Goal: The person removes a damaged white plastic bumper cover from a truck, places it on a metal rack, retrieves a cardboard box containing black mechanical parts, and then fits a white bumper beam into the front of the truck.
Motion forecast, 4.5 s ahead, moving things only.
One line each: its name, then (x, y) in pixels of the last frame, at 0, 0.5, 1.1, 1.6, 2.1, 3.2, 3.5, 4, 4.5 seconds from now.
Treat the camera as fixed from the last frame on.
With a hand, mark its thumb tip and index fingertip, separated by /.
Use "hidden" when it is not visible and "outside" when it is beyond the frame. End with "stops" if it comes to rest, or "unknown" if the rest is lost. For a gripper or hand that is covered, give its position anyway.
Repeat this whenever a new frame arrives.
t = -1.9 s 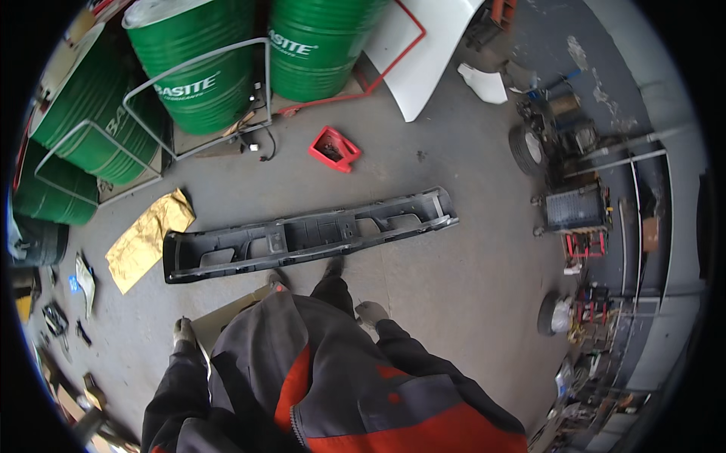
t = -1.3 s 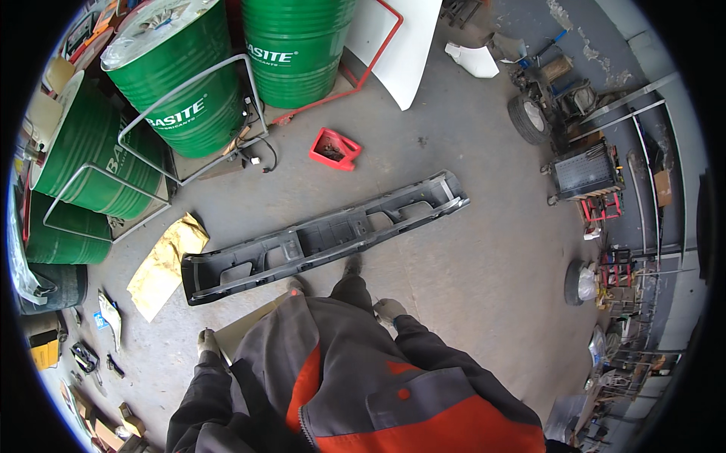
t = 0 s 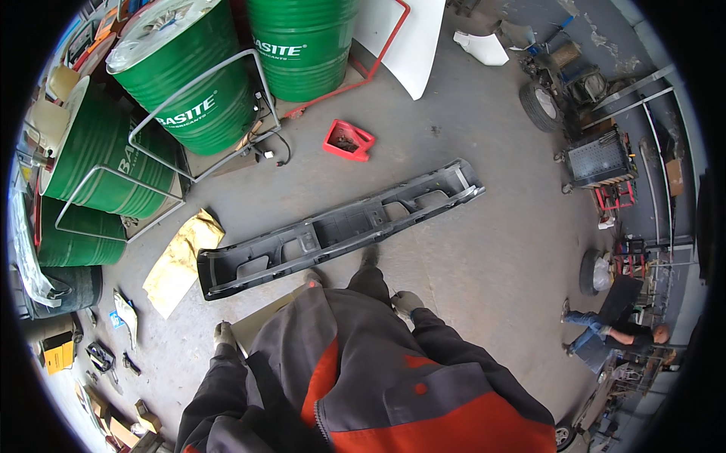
cream-white plastic corner panel: (256, 324) (258, 326) (260, 325) (278, 326) (312, 327) (389, 376) (390, 376) (387, 376) (383, 378)
small thin metal tool: hidden (394, 303) (398, 293) (415, 265) (431, 237) (410, 215) (422, 239) (419, 259) (405, 264)
left hand: (224, 321)/(227, 321) (225, 323)/(229, 324) (226, 322)/(230, 322) (240, 328)/(244, 328) (277, 349)/(278, 348) (387, 422)/(386, 422) (382, 416)/(381, 414) (370, 408)/(368, 407) (371, 410)/(370, 410)
right hand: (393, 299)/(393, 303) (393, 300)/(394, 304) (396, 298)/(397, 299) (408, 289)/(409, 290) (434, 242)/(432, 242) (417, 219)/(414, 222) (427, 243)/(427, 240) (428, 265)/(423, 262) (415, 269)/(409, 266)

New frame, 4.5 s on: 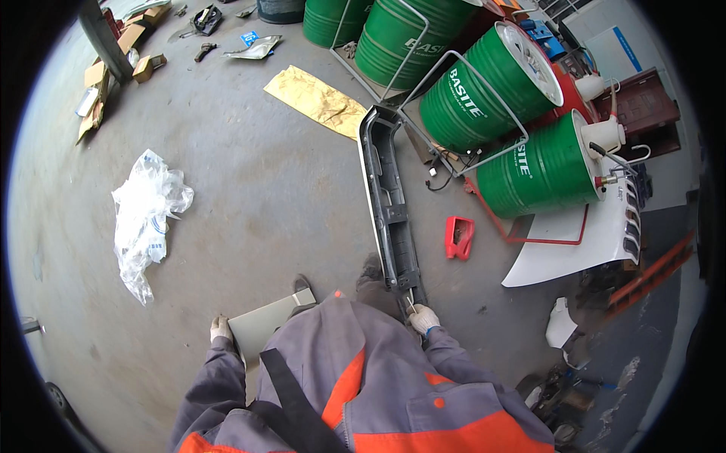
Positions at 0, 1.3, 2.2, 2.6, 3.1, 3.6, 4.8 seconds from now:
cream-white plastic corner panel: (265, 323) (364, 252) (251, 166) (171, 94) (115, 78) (70, 103) hidden
small thin metal tool: (412, 306) (461, 253) hidden hidden hidden hidden hidden
left hand: (223, 315)/(218, 315) (326, 244)/(318, 242) (233, 152)/(231, 153) (156, 89)/(155, 97) (102, 77)/(103, 82) (65, 107)/(64, 110) unknown
right hand: (412, 316)/(409, 311) (464, 260)/(459, 259) (238, 151)/(227, 154) (159, 90)/(163, 93) (105, 78)/(104, 82) (63, 107)/(61, 111) unknown

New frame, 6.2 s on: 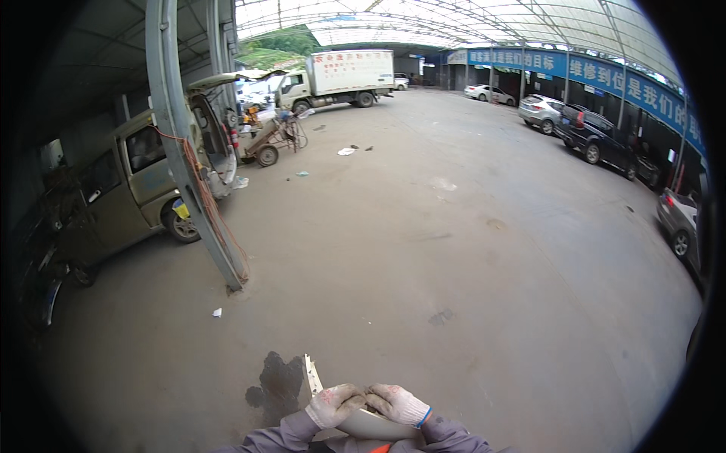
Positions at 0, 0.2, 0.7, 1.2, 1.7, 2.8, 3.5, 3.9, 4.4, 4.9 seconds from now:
cream-white plastic corner panel: (363, 424) (381, 357) (402, 224) (409, 173) (406, 149) (390, 120) (378, 113) (371, 110) (357, 101) (345, 96)
small thin metal tool: hidden hidden (402, 209) hidden hidden (392, 115) (377, 111) (367, 108) (359, 100) hidden
left hand: (360, 401)/(362, 399) (373, 333)/(375, 333) (397, 210)/(397, 215) (403, 164)/(403, 165) (402, 143)/(402, 147) (383, 117)/(383, 121) (374, 110)/(373, 113) (366, 108)/(366, 111) (350, 102)/(352, 104) (341, 97)/(343, 99)
right hand: (370, 400)/(367, 397) (378, 331)/(377, 333) (402, 210)/(404, 215) (407, 163)/(407, 166) (404, 145)/(403, 147) (393, 115)/(393, 116) (377, 110)/(376, 112) (368, 108)/(368, 110) (359, 100)/(358, 100) (346, 96)/(345, 96)

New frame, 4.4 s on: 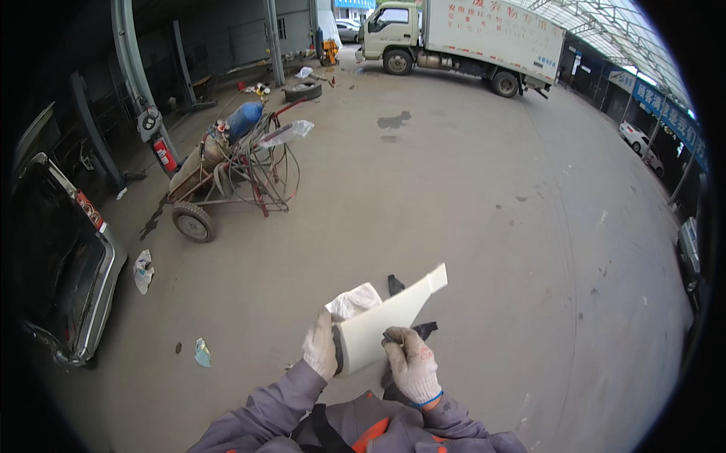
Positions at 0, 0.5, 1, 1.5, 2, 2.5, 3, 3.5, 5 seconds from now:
cream-white plastic corner panel: (378, 326) (380, 162) (387, 115) (386, 96) (393, 87) (383, 77) (370, 62) (362, 52) (354, 43)
small thin metal tool: (390, 340) hidden hidden hidden (378, 86) (369, 75) (363, 59) (360, 50) (356, 42)
left hand: (324, 312)/(342, 320) (338, 168)/(357, 177) (363, 116)/(376, 123) (371, 95)/(377, 104) (380, 89)/(382, 89) (371, 82)/(370, 84) (364, 65)/(361, 63) (360, 53)/(359, 52) (355, 43)/(355, 43)
right hand: (390, 345)/(392, 332) (369, 177)/(367, 171) (376, 118)/(373, 116) (377, 97)/(377, 94) (381, 86)/(382, 86) (370, 75)/(370, 74) (364, 60)/(363, 59) (363, 50)/(362, 49) (356, 42)/(356, 42)

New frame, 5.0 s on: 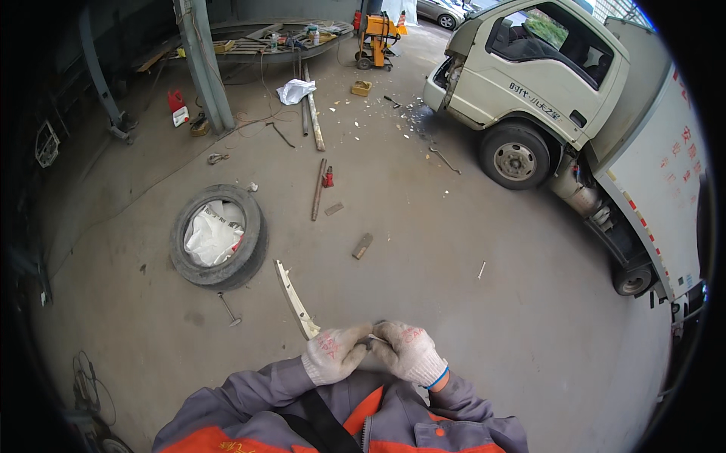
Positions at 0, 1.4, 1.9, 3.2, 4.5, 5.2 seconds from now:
cream-white plastic corner panel: (352, 353) (379, 72) (385, 54) (389, 26) (418, 24) (429, 20)
small thin metal tool: (375, 337) (380, 67) (383, 49) (397, 25) (423, 24) hidden
left hand: (364, 350)/(367, 329) (379, 74)/(377, 68) (381, 55)/(377, 54) (395, 31)/(394, 32) (421, 24)/(421, 26) (429, 21)/(433, 22)
right hand: (375, 345)/(376, 336) (382, 67)/(382, 68) (385, 49)/(385, 50) (398, 25)/(399, 26) (422, 23)/(424, 25) (431, 19)/(434, 18)

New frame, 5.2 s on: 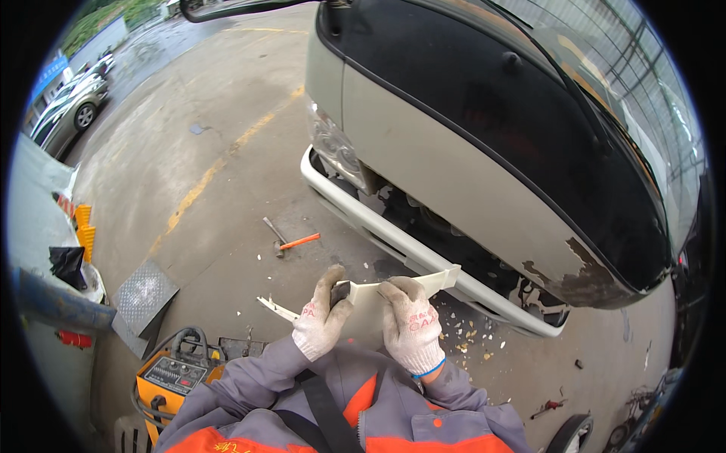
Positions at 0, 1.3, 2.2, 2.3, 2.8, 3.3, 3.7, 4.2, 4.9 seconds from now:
cream-white plastic corner panel: (369, 310) (447, 323) (456, 319) (456, 319) (465, 315) (467, 319) (463, 328) (469, 328) (472, 342)
left hand: (347, 304)/(341, 272) (416, 301)/(430, 307) (415, 303)/(423, 308) (419, 305)/(423, 307) (414, 302)/(427, 306) (418, 303)/(429, 309) (414, 310)/(423, 318) (415, 301)/(427, 313) (424, 315)/(432, 327)
right hand: (388, 307)/(387, 281) (444, 343)/(451, 315) (440, 351)/(447, 328) (441, 351)/(447, 329) (440, 354)/(452, 324) (442, 359)/(453, 327) (440, 367)/(448, 337) (442, 367)/(456, 335) (444, 376)/(456, 345)

